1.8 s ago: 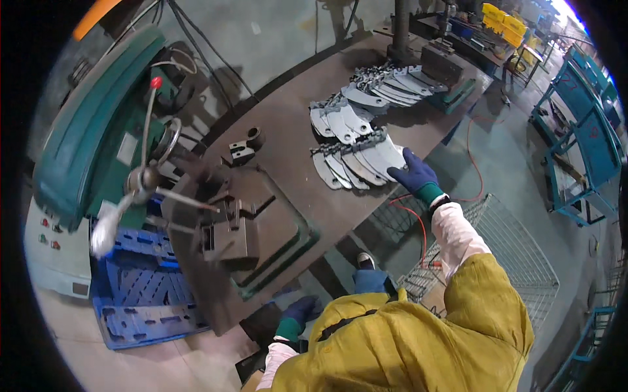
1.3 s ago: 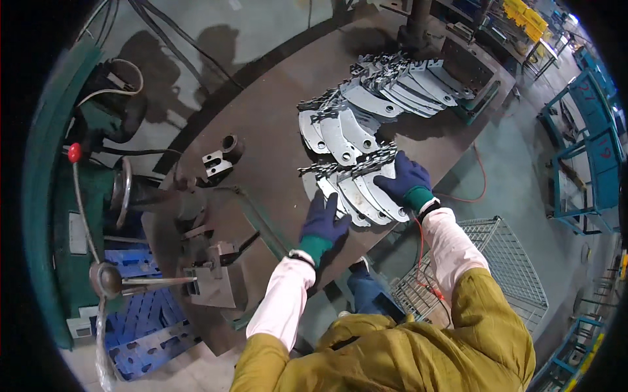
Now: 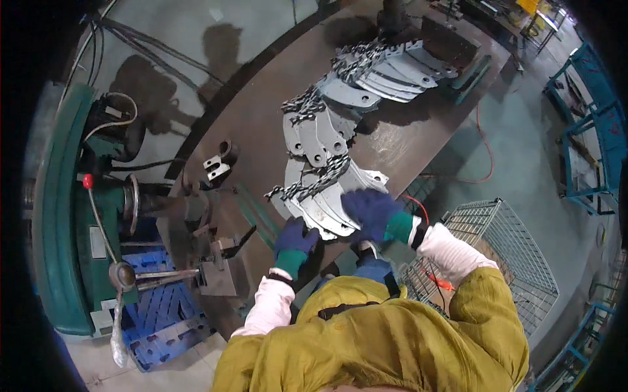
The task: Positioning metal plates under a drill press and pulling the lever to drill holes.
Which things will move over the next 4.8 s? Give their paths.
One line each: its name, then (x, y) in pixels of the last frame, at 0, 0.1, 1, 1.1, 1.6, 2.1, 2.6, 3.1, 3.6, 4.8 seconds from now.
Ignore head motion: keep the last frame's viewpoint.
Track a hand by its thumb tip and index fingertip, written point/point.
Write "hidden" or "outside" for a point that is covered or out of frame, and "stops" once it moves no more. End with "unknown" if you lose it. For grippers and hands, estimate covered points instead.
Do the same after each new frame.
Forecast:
drill press feed lever with plastic-wrapped handle: (119, 318) (119, 318) (119, 318) (119, 318) (118, 336) (120, 335) (157, 313) (169, 265) (178, 240) (174, 209)
fanned stack of curved metal plates: (329, 199) (331, 196) (308, 215) stops
curved metal plate with holes: hidden hidden (245, 286) (238, 287) (220, 274) (221, 267) (216, 273) (222, 265) (216, 273) (220, 267)
left hand: (316, 234)/(300, 219) (316, 238)/(304, 225) (250, 306)/(253, 294) (241, 307)/(247, 299) (223, 285)/(228, 282) (220, 278)/(228, 276) (215, 283)/(222, 279) (224, 276)/(232, 276) (214, 285)/(228, 284) (221, 281)/(223, 277)
right hand: (355, 228)/(349, 193) (363, 229)/(350, 209) (225, 255)/(220, 245) (195, 271)/(192, 260) (100, 344)/(114, 338) (110, 336)/(116, 335) (166, 328)/(166, 322) (183, 288)/(183, 282) (187, 261)/(186, 253) (179, 219)/(176, 211)

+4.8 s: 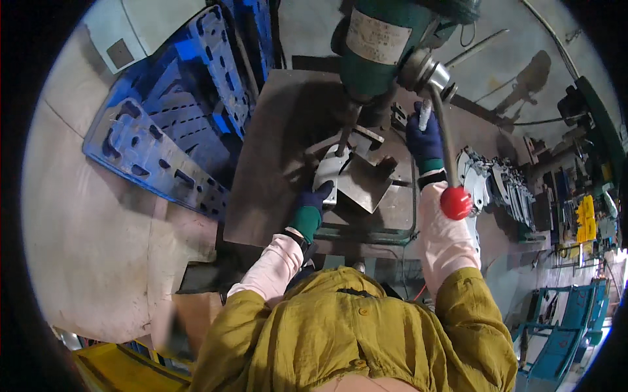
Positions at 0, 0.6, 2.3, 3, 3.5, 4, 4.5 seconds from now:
drill press feed lever with plastic-wrapped handle: (426, 110) (423, 106) (475, 100) (475, 100) (475, 100) (485, 101) (444, 145)
curved metal plate with holes: (331, 171) (330, 171) (258, 195) (276, 189) (275, 201) stops
curved metal plate with holes: hidden hidden (465, 226) (468, 227) (383, 223) (322, 175) (327, 171)
left hand: (330, 183)/(322, 181) (330, 181)/(324, 188) (255, 207)/(257, 214) (277, 203)/(270, 194) (368, 243)/(364, 228) (320, 186)/(321, 194) (328, 176)/(320, 180)
right hand: (415, 116)/(419, 110) (414, 113)/(417, 108) (441, 240)/(457, 227) (472, 243)/(475, 236) (419, 211)/(413, 192) (523, 76)/(447, 77) (464, 124)/(422, 113)

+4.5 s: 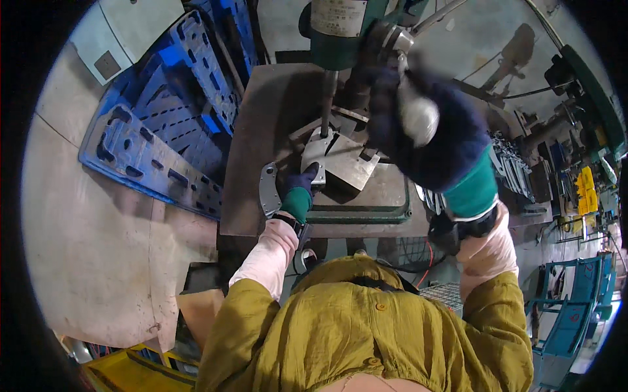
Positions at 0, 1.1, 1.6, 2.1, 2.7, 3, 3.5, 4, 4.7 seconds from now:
drill press feed lever with plastic-wrapped handle: (414, 103) (395, 94) (402, 95) (423, 63) (388, 95) (407, 101) (421, 46) stops
curved metal plate with holes: (315, 155) (315, 157) (317, 157) (319, 156) (311, 155) (313, 155) (270, 194) (260, 184) (261, 178)
left hand: (315, 160)/(309, 165) (315, 170)/(305, 173) (317, 170)/(300, 154) (317, 169)/(300, 158) (305, 167)/(291, 172) (303, 164)/(304, 160) (260, 212)/(260, 208) (260, 200)/(250, 203) (267, 191)/(255, 190)
right hand: (428, 77)/(385, 74) (377, 112)/(379, 107) (383, 106)/(387, 102) (414, 59)/(419, 49) (367, 122)/(367, 119) (406, 84)/(372, 75) (454, 139)/(435, 138) (469, 194)/(466, 193) (459, 229)/(459, 222)

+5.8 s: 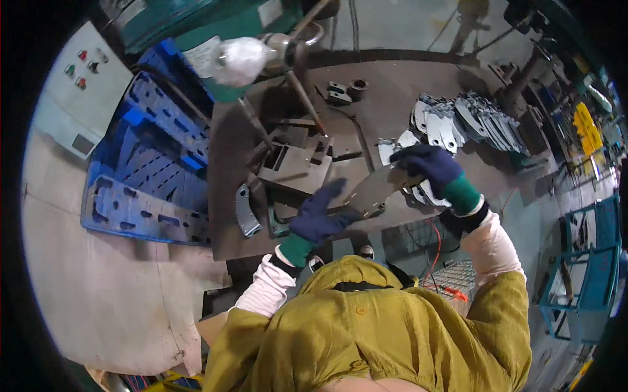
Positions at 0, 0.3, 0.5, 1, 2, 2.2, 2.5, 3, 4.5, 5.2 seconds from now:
drill press feed lever with plastic-wrapped handle: (250, 57) (250, 57) (250, 57) (283, 46) (322, 89) (327, 89) (327, 82) (344, 57) (257, 55) (257, 55)
curved metal plate with holes: (375, 190) (307, 189) (276, 181) (277, 169) (273, 171) (276, 171) (272, 174) (269, 173) (245, 213) (241, 200)
left hand: (350, 213)/(342, 186) (295, 221)/(292, 210) (286, 205)/(283, 206) (282, 181)/(285, 190) (280, 182)/(277, 189) (278, 180)/(285, 187) (281, 184)/(272, 178) (276, 177)/(274, 179) (249, 233)/(250, 232) (256, 218)/(240, 215)
right hand: (408, 164)/(397, 158) (319, 143)/(312, 129) (297, 39)/(249, 68) (281, 17)/(236, 42) (311, 103)/(316, 94) (317, 103)/(320, 92) (316, 92)/(319, 82) (339, 71)/(343, 54) (466, 167)/(455, 161) (450, 218)/(467, 188)

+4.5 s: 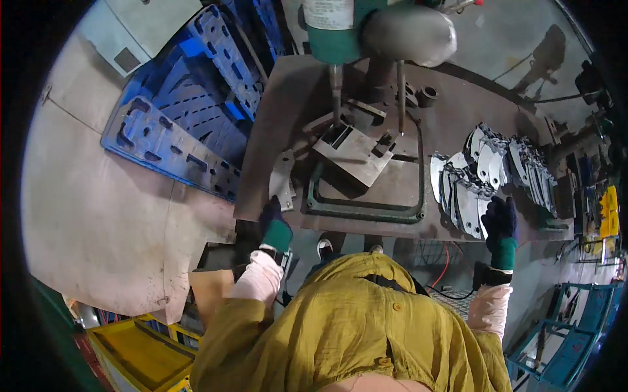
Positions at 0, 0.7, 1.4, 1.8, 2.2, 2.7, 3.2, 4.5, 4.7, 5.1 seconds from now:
drill press feed lever with plastic-wrapped handle: (412, 35) (412, 35) (412, 35) (412, 35) (412, 35) (429, 44) (394, 97) (411, 87) (418, 77) (423, 63)
curved metal plate with holes: (282, 180) (276, 165) (284, 171) stops
curved metal plate with holes: hidden (485, 216) (487, 206) (398, 196) (328, 156) (329, 148) stops
left hand: (279, 202)/(278, 200) (284, 187)/(268, 179) (328, 191)/(327, 179) (381, 212)/(381, 196) (327, 176)/(325, 172) (324, 159)/(319, 154) (325, 156)/(315, 151) (325, 166)/(313, 155) (329, 162)/(314, 148) (325, 163)/(302, 154)
right hand: (504, 208)/(496, 198) (471, 248)/(494, 226) (500, 211)/(496, 210) (432, 184)/(423, 179) (467, 36)/(396, 42) (437, 19)/(387, 20) (369, 119)/(364, 111) (395, 98)/(396, 90) (409, 87)/(411, 76) (412, 69)/(418, 60)

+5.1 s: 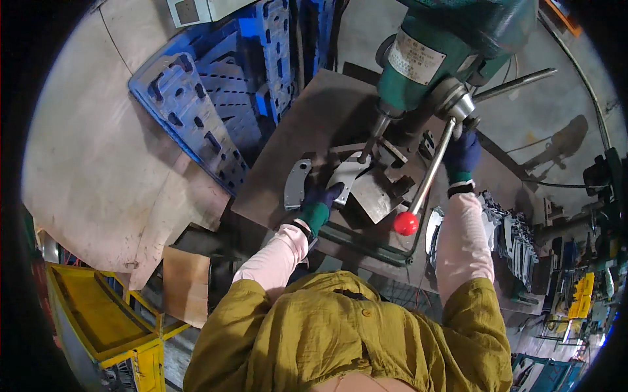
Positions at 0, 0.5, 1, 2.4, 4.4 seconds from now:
drill press feed lever with plastic-wrapped handle: (460, 127) (434, 153) (490, 120) (490, 120) (444, 160)
curved metal plate with holes: (348, 174) (348, 174) (332, 190) (300, 176) (302, 176)
curved metal plate with holes: hidden hidden hidden (454, 264) (349, 173)
left hand: (339, 187)/(319, 170) (343, 181)/(335, 174) (320, 204)/(317, 196) (303, 198)/(281, 183) (346, 183)/(343, 185)
right hand: (449, 129)/(457, 124) (409, 165)/(399, 162) (487, 150)/(451, 144) (447, 281)/(456, 270) (446, 164)/(433, 131)

